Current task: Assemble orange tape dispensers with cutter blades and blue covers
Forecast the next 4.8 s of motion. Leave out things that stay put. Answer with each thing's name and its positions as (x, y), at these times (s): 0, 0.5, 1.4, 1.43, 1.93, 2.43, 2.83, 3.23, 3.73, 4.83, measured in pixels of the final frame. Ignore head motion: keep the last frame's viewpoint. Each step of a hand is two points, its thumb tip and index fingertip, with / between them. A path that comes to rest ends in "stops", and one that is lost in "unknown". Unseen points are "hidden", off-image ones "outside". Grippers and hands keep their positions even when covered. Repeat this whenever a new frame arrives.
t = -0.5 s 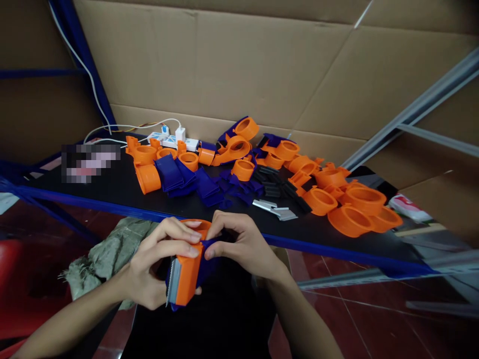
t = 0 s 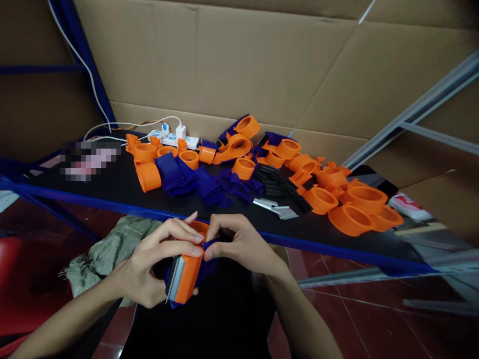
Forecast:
orange tape dispenser with blue cover: (189, 267) (170, 221) (215, 137) stops
orange tape dispenser body: (188, 157) (188, 157) (188, 157) (188, 157) (184, 154) (182, 133) (210, 186) (211, 257) (204, 266) (205, 273)
serrated metal cutter blade: hidden hidden hidden hidden hidden hidden hidden hidden (259, 203) (236, 214)
left hand: (192, 290)/(200, 252) (159, 221)/(155, 194) (202, 234)/(216, 237) (202, 233)/(216, 235) (204, 232)/(214, 234) (204, 229)/(214, 235) (170, 201)/(196, 195) (199, 221)/(207, 219) (202, 227)/(207, 218) (207, 233)/(210, 223)
right hand: (200, 257)/(211, 244) (191, 255)/(184, 212) unknown

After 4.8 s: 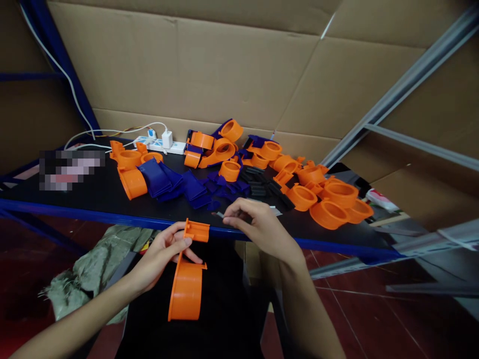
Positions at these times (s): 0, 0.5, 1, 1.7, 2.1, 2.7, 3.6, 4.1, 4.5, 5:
orange tape dispenser body: (187, 276) (188, 281) (183, 277) (186, 275) (196, 282) (192, 265) (165, 272) (167, 275) (169, 274) (175, 273)
serrated metal cutter blade: (221, 215) (202, 228) (199, 222) (197, 220) (193, 220) (187, 212) (179, 213) (181, 216) (178, 215) (176, 216)
black plastic insert: hidden hidden hidden (282, 199) (201, 226) (188, 218) (179, 219) (181, 223) (179, 221) (176, 222)
small blue end cap: hidden hidden hidden hidden hidden hidden hidden (237, 204) (207, 217) (193, 218)
left hand: (193, 236)/(197, 226) (197, 244)/(201, 233) (190, 234)/(196, 228) (190, 234)/(192, 226) (193, 238)/(195, 223) (186, 232)/(187, 212) (180, 224)/(191, 230) (185, 227)/(193, 228) (185, 229)/(189, 222) (185, 229)/(182, 223)
right hand: (226, 217)/(226, 219) (210, 228)/(213, 233) (245, 190)/(244, 194) (276, 202)/(274, 194) (215, 228)/(204, 219) (200, 220)/(199, 219) (231, 207)/(225, 203) (227, 212)/(221, 192) (210, 229)/(200, 204) (186, 224)/(186, 217)

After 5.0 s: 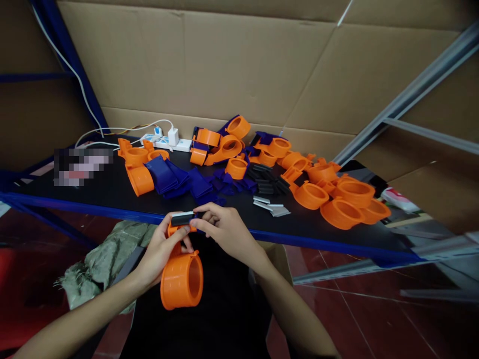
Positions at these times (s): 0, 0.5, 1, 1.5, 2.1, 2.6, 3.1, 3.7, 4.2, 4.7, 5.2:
orange tape dispenser body: (182, 269) (176, 272) (180, 281) (187, 284) (207, 293) (194, 260) (173, 263) (178, 258) (192, 245) (189, 242) (189, 239)
serrated metal cutter blade: (182, 213) (179, 215) (182, 218) (182, 226) (191, 217) (175, 211) (161, 206) hidden hidden hidden hidden
black plastic insert: (183, 219) (180, 220) (182, 225) (182, 234) (193, 226) (183, 218) hidden hidden hidden hidden hidden
small blue end cap: (199, 215) (195, 216) (196, 227) (199, 238) (208, 226) (194, 221) (179, 216) (162, 210) hidden hidden hidden
blue plastic cover: hidden hidden hidden hidden hidden hidden (202, 183) (200, 182) (185, 215) (180, 212) (180, 207)
left hand: (192, 227)/(188, 221) (188, 228)/(186, 222) (189, 229)/(190, 227) (190, 237)/(189, 226) (181, 232)/(195, 212) (181, 230)/(183, 209) (139, 218)/(179, 206) (166, 208)/(186, 205) (170, 212)/(171, 196) (159, 207)/(168, 195) (158, 210)/(163, 195)
right hand: (193, 221)/(193, 214) (187, 224)/(191, 212) (197, 239)/(191, 213) (204, 247)/(193, 220) (207, 238)/(198, 210) (192, 272)/(198, 258) (194, 229)/(192, 239) (206, 175)/(207, 174) (202, 226)/(201, 219) (200, 221)/(184, 209) (203, 218)/(189, 205)

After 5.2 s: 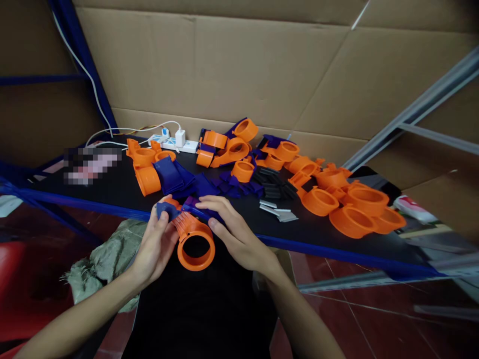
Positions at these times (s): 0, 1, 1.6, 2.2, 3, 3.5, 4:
orange tape dispenser body: (194, 241) (181, 260) (179, 245) (190, 143) (186, 151) (184, 156) (184, 156)
orange tape dispenser body: (147, 178) (147, 178) (147, 178) (147, 178) (147, 178) (129, 177) (173, 208)
serrated metal cutter blade: hidden (166, 264) (163, 248) hidden hidden hidden hidden
blue plastic cover: (187, 209) (203, 255) (198, 244) (181, 121) hidden hidden hidden
left hand: (165, 211)/(170, 196) (194, 281)/(185, 229) (190, 266)/(177, 215) (164, 212)/(169, 196) (183, 216)/(191, 215) (188, 218)/(195, 223) (151, 205)/(170, 190)
right hand: (209, 220)/(195, 207) (198, 243)/(200, 227) (198, 237)/(194, 224) (203, 136)/(201, 138) (156, 143)/(164, 144) (144, 170)/(141, 170) (200, 209)/(190, 205)

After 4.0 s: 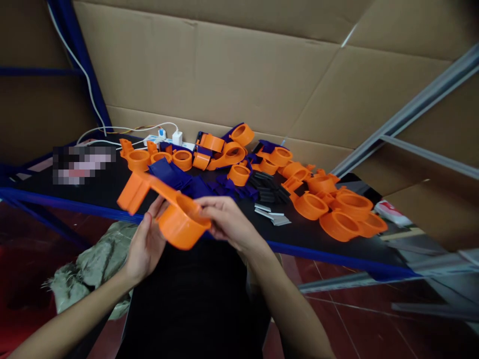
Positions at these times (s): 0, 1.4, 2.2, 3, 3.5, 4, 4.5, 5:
orange tape dispenser body: (171, 211) (181, 286) (183, 286) (192, 288) (192, 286) (187, 287) (186, 288) (191, 285)
serrated metal cutter blade: hidden (263, 208) (259, 214) (201, 233) (200, 230) (202, 229) (203, 230) (199, 227)
left hand: (148, 209)/(168, 193) (200, 235)/(207, 230) (200, 238)/(206, 232) (205, 242)/(205, 234) (205, 242)/(203, 234) (202, 237)/(204, 233) (203, 238)/(205, 235) (201, 236)/(202, 232)
right hand: (199, 214)/(188, 209) (274, 211)/(268, 211) (255, 211)/(270, 218) (208, 228)/(217, 235) (207, 227)/(215, 233) (253, 196)/(252, 196) (277, 203)/(277, 194) (284, 194)/(285, 188)

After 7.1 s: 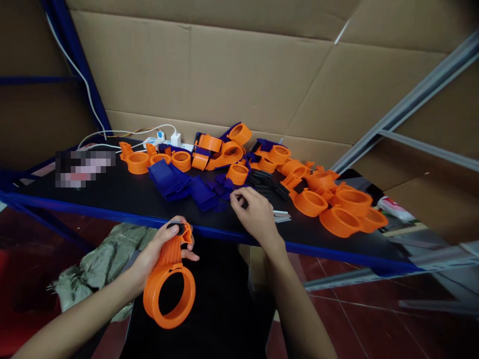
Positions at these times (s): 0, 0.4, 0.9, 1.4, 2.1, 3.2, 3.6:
orange tape dispenser body: (170, 283) (169, 286) (176, 284) (184, 285) (184, 278) (178, 284) (177, 283)
serrated metal cutter blade: hidden hidden hidden (189, 226) (180, 219) stops
black plastic insert: (178, 228) (180, 232) (184, 232) (189, 232) (181, 224) stops
small blue end cap: hidden hidden (248, 190) (249, 189) (200, 219) (196, 231) (195, 228)
left hand: (180, 226)/(186, 221) (182, 223)/(186, 226) (183, 228)/(189, 222) (195, 236)/(198, 229) (189, 227)/(187, 219) (192, 237)/(188, 222) (189, 233)/(185, 221)
right hand: (235, 197)/(233, 198) (255, 192)/(251, 188) (248, 195)/(244, 183) (249, 189)/(247, 180) (201, 224)/(194, 210) (193, 247)/(192, 222) (191, 246)/(191, 221)

